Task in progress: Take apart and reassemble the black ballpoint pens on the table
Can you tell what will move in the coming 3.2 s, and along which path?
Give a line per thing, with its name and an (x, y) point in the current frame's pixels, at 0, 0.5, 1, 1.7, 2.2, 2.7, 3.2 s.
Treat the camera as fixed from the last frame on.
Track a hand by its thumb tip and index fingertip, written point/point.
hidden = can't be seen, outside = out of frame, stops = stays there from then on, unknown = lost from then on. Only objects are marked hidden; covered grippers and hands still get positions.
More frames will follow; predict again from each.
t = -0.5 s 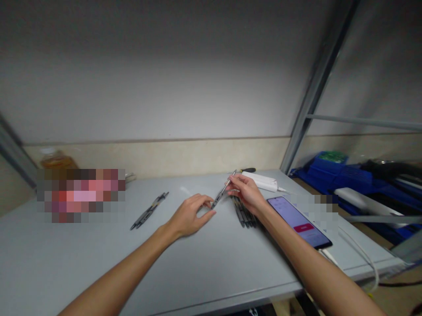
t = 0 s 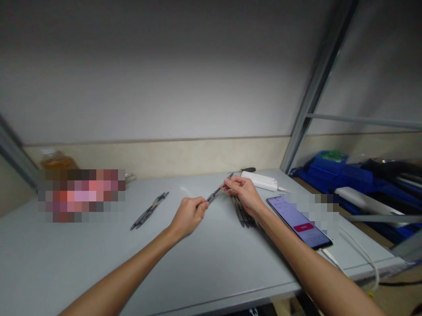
black ballpoint pen: (219, 190) (224, 194) (234, 197) (233, 198) (233, 196) (232, 193) (228, 202)
left hand: (208, 203)/(205, 216) (211, 204)/(210, 209) (206, 201)/(203, 210) (205, 204)/(203, 211) stops
right hand: (224, 180)/(226, 187) (227, 177)/(228, 169) (230, 175)/(228, 171) (228, 176)/(227, 173) (230, 175)/(229, 171) (232, 173)/(232, 167) (223, 184)/(223, 176)

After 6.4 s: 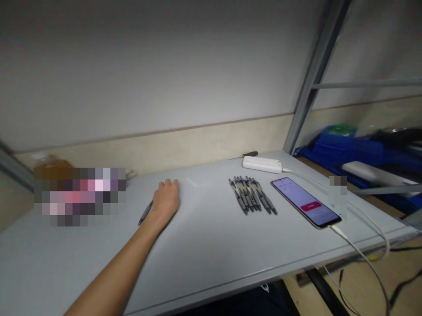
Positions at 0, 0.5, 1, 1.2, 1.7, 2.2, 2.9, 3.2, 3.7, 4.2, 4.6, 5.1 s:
black ballpoint pen: hidden hidden (183, 193) (196, 196) (208, 191) (208, 189) (210, 183) (212, 181) (209, 180) (209, 182) (210, 181) (213, 177)
left hand: (169, 192)/(175, 186) (169, 193)/(173, 185) (187, 192)/(192, 187) (201, 194)/(203, 194) (209, 191)/(210, 189) (204, 190)/(202, 192) (194, 181)/(197, 185) (194, 181)/(196, 189) (193, 179)/(194, 189) (192, 179)/(193, 189) (193, 178)/(194, 190) (196, 181)/(196, 183)

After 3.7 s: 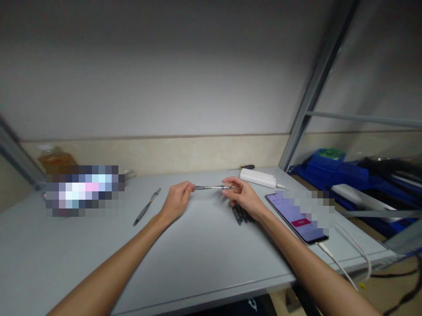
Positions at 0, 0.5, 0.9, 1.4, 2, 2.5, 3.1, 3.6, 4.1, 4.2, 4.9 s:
right hand: (222, 190)/(222, 186) (223, 188)/(221, 193) (225, 190)/(224, 185) (227, 187)/(227, 181) (233, 181)/(233, 176) (228, 185)/(227, 180) (226, 181)/(225, 196) (225, 185)/(224, 191) (223, 191)/(223, 183) (223, 190)/(223, 190) (224, 188)/(223, 188)

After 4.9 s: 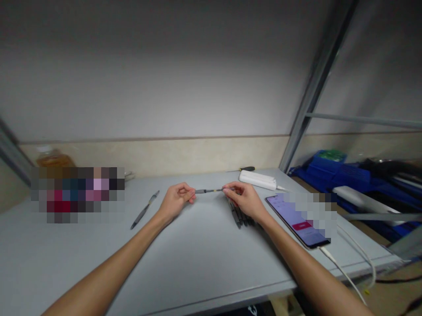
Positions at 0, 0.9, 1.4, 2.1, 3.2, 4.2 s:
black ballpoint pen: (212, 190) (213, 187) (213, 190) (240, 196) (249, 192) (249, 195)
left hand: (198, 191)/(193, 194) (196, 191)/(195, 193) (193, 193)/(197, 196) (208, 205)/(208, 202) (180, 193)/(174, 192) (180, 193)/(173, 192)
right hand: (224, 190)/(222, 190) (225, 187)/(225, 185) (227, 187)/(230, 196) (238, 174)/(238, 172) (248, 171)/(248, 166) (246, 171)/(247, 166)

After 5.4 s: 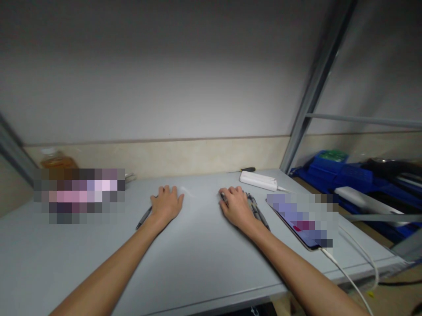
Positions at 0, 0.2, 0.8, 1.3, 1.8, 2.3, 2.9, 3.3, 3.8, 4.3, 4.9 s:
black ballpoint pen: (147, 213) (147, 213) (147, 213) (147, 213) hidden hidden (216, 202) (208, 192) (209, 195) (207, 195) (211, 203)
left hand: (182, 194)/(175, 193) (181, 194)/(175, 193) (181, 194)/(174, 192) (179, 194)/(172, 192) (172, 194)/(169, 190) (167, 197)/(174, 192) (212, 212)/(221, 207) (199, 196)/(202, 191) (194, 196)/(200, 195) (195, 196)/(201, 196) (201, 200)/(198, 202)
right hand: (223, 201)/(220, 193) (225, 201)/(228, 192) (227, 199)/(229, 194) (227, 199)/(228, 193) (229, 198)/(228, 192) (225, 197)/(225, 190) (216, 206)/(212, 207) (220, 194)/(220, 196) (220, 197)/(219, 205) (219, 197)/(220, 206) (222, 201)/(228, 213)

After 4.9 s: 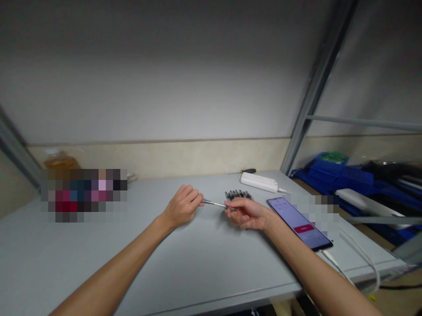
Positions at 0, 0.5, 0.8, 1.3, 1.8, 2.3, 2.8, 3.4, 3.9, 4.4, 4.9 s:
black ballpoint pen: (214, 204) (212, 203) (211, 201) (211, 196) (211, 194) (215, 190) (212, 190) (213, 189) (209, 189) (208, 185) (207, 183)
left hand: (202, 201)/(200, 203) (202, 202)/(197, 207) (200, 199)/(198, 206) (198, 195)/(200, 196) (198, 192)/(200, 197) (197, 191)/(196, 191) (196, 188)/(194, 189) (195, 187)/(194, 191) (191, 183)/(190, 202) (187, 181)/(186, 198) (185, 181)/(185, 197)
right hand: (224, 202)/(229, 214) (221, 206)/(228, 213) (219, 202)/(226, 211) (222, 198)/(221, 206) (223, 196)/(222, 202) (226, 193)/(227, 188) (225, 194)/(225, 188) (228, 189)/(227, 188) (228, 190)/(228, 187) (233, 186)/(233, 183) (237, 183)/(237, 180)

